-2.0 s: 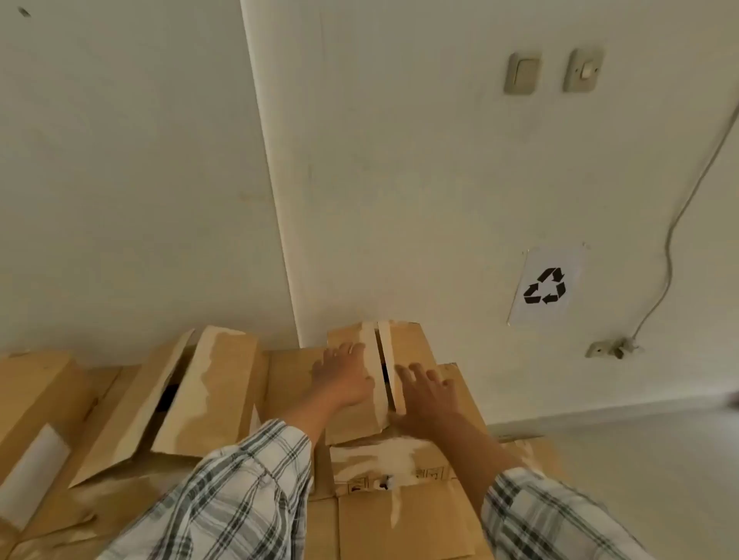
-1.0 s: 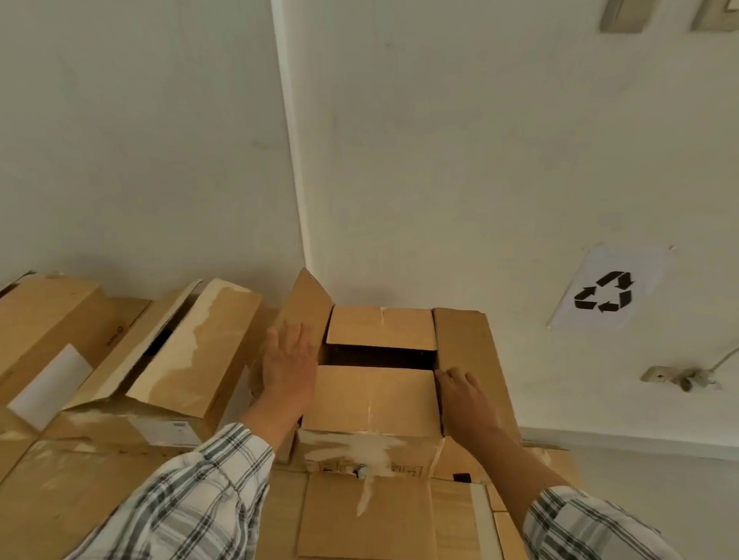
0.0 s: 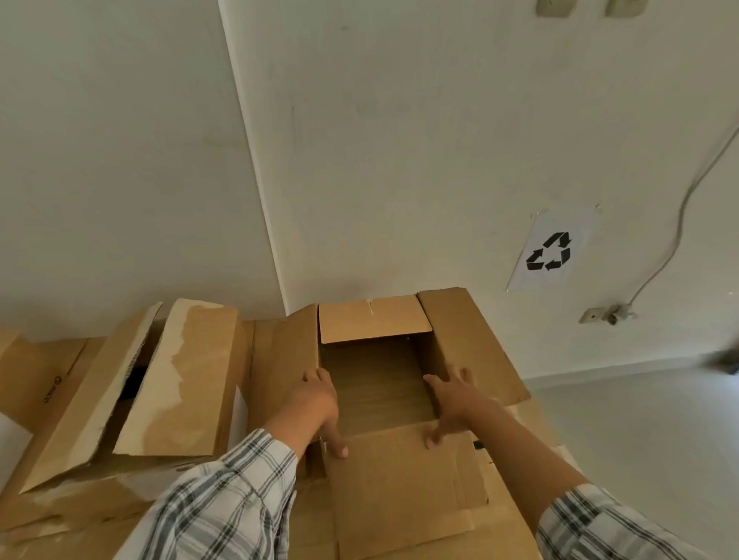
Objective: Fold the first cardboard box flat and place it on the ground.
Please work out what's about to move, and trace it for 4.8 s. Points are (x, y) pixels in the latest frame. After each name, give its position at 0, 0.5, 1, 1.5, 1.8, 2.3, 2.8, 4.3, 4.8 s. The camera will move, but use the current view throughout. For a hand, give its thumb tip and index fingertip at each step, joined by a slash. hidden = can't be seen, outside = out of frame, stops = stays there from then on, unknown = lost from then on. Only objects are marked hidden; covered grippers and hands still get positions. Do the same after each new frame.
brown cardboard box with hazard mark: (383, 398) (378, 371) (373, 362) (417, 319) (437, 307) (439, 303) (413, 383) (395, 386) (396, 391)
left hand: (345, 449)/(321, 366) (336, 374)/(310, 344) (268, 337)/(275, 339) (331, 262)/(335, 267) (400, 180)/(399, 188) (398, 291)/(338, 266) (412, 425)/(387, 381) (384, 439)/(370, 410) (374, 457)/(327, 435)
right hand: (424, 443)/(425, 373) (361, 339)/(377, 295) (359, 323)/(363, 286) (314, 311)/(321, 241) (415, 266)/(403, 201) (522, 316)/(523, 269) (487, 423)/(472, 388) (434, 435)/(435, 406) (461, 434)/(497, 410)

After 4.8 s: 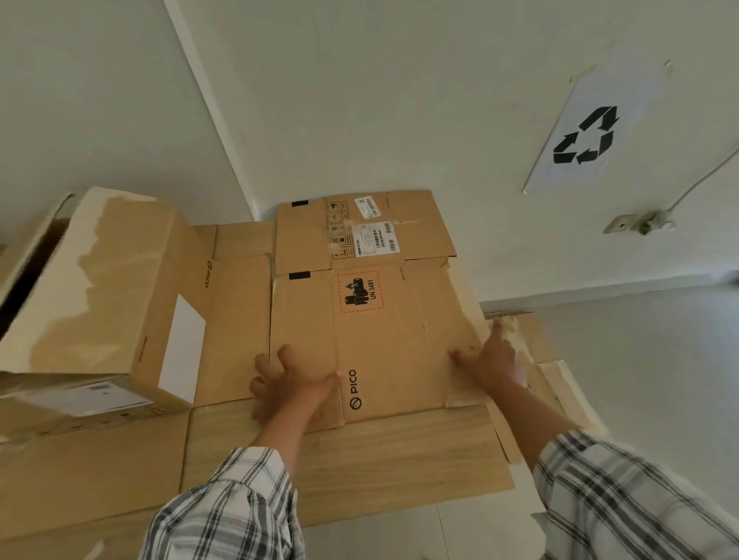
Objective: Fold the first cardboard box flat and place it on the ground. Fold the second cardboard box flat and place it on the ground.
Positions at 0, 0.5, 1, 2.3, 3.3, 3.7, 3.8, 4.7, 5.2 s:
brown cardboard box with hazard mark: (369, 303) (429, 307) outside (562, 396) (604, 381) (604, 381) (604, 381) hidden hidden
left hand: (345, 374)/(293, 350) (335, 344)/(325, 355) (575, 354)/(551, 364) (521, 418)/(513, 422) (563, 391)/(549, 374) (634, 273)/(613, 264) (644, 238)/(621, 230) outside outside
right hand: (448, 351)/(494, 325) (514, 324)/(538, 314) outside (601, 411)/(604, 406) (613, 373)/(608, 365) (705, 243)/(695, 255) (729, 200)/(712, 215) (123, 191)/(158, 216) outside/(21, 264)

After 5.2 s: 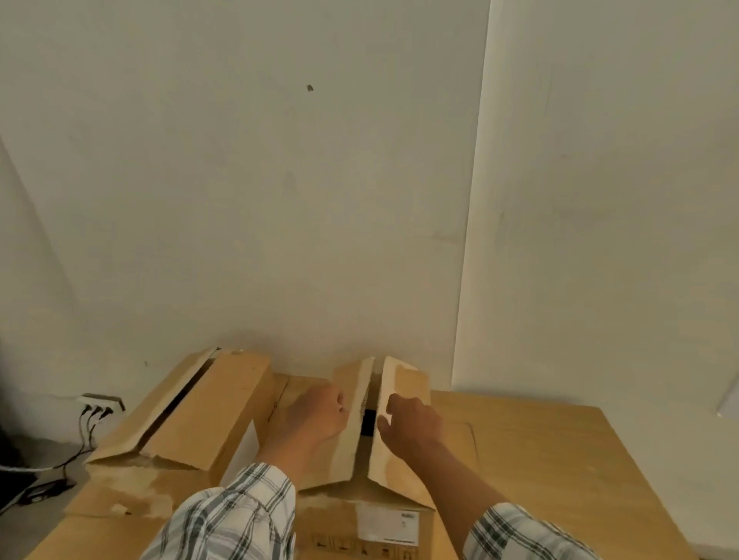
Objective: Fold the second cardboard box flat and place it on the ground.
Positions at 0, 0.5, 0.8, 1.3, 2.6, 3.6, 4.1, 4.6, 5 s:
brown cardboard box with torn patches: (367, 450) (395, 459) (389, 457) (391, 464) (393, 466) (402, 434) (499, 422) (520, 498) (503, 520)
left hand: (342, 407)/(343, 407) (370, 426)/(366, 417) (309, 407)/(315, 390) (319, 446)/(323, 440) (344, 442)/(326, 408) (315, 350)/(324, 352) (502, 313)/(508, 322) (591, 528)/(570, 481) outside/(541, 555)
right hand: (379, 411)/(390, 407) (412, 429)/(413, 402) (447, 451)/(450, 429) (422, 452)/(436, 439) (362, 434)/(384, 404) (346, 350)/(359, 318) (502, 367)/(501, 299) (685, 544)/(663, 476) outside/(635, 547)

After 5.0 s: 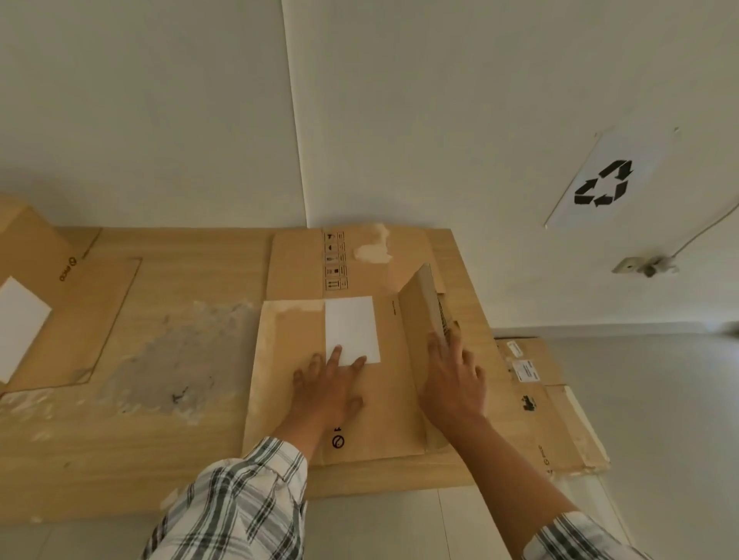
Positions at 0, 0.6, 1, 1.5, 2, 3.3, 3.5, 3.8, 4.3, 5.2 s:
brown cardboard box with torn patches: (352, 335) (352, 327) (350, 325) (348, 332) (347, 333) (709, 303) (697, 321) (629, 368) (555, 408) (536, 409)
left hand: (365, 397)/(362, 354) (363, 356)/(347, 318) (362, 355)/(345, 322) (330, 415)/(321, 378) (279, 371)/(241, 358) (641, 306)/(613, 312) (640, 323)/(619, 328) (590, 376)/(578, 378) (528, 419)/(524, 421) (533, 440)/(511, 418)
right hand: (435, 379)/(434, 331) (381, 336)/(388, 311) (384, 340)/(391, 315) (392, 400)/(397, 372) (424, 379)/(473, 370) outside outside (710, 385)/(723, 389) (603, 420)/(613, 421) (574, 436)/(578, 421)

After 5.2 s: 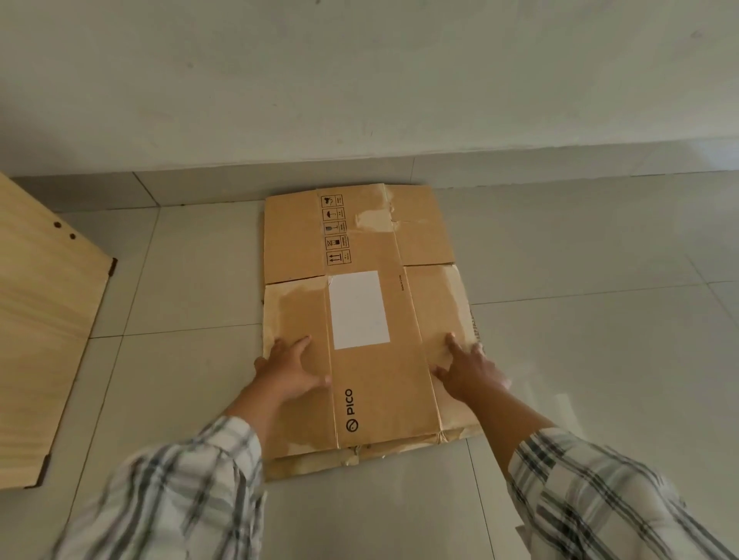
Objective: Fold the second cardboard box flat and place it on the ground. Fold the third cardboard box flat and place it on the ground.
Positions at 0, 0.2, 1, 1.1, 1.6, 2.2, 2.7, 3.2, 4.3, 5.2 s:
brown cardboard box with torn patches: (363, 314) (345, 292) (345, 292) (345, 292) (345, 292) hidden hidden hidden hidden hidden
left hand: (331, 379)/(307, 335) (306, 346)/(296, 313) unknown
right hand: (428, 366)/(451, 335) (431, 332)/(441, 329) unknown

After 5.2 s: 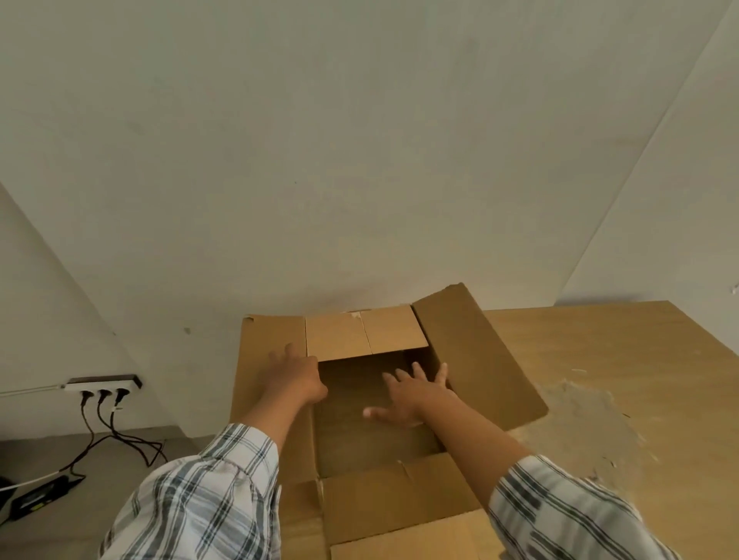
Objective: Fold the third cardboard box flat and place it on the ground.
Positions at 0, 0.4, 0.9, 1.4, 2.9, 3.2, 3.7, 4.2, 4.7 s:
brown cardboard box with white labels: (375, 404) (363, 392) (363, 389) (455, 362) (482, 438) (475, 430) (475, 428) (485, 432) (493, 436)
left hand: (323, 388)/(313, 367) (269, 331)/(250, 306) (268, 342)/(274, 347) (448, 243)/(462, 271) (512, 458)/(487, 421) (493, 428)/(469, 396) (493, 436)/(465, 407) (494, 502)/(452, 470) (440, 474)/(420, 486)
right hand: (364, 411)/(385, 366) (326, 335)/(341, 288) (323, 326)/(331, 288) (460, 296)/(446, 225) (523, 443)/(516, 412) (501, 415)/(495, 388) (511, 430)/(507, 399) (556, 497)/(552, 458) (601, 463)/(618, 459)

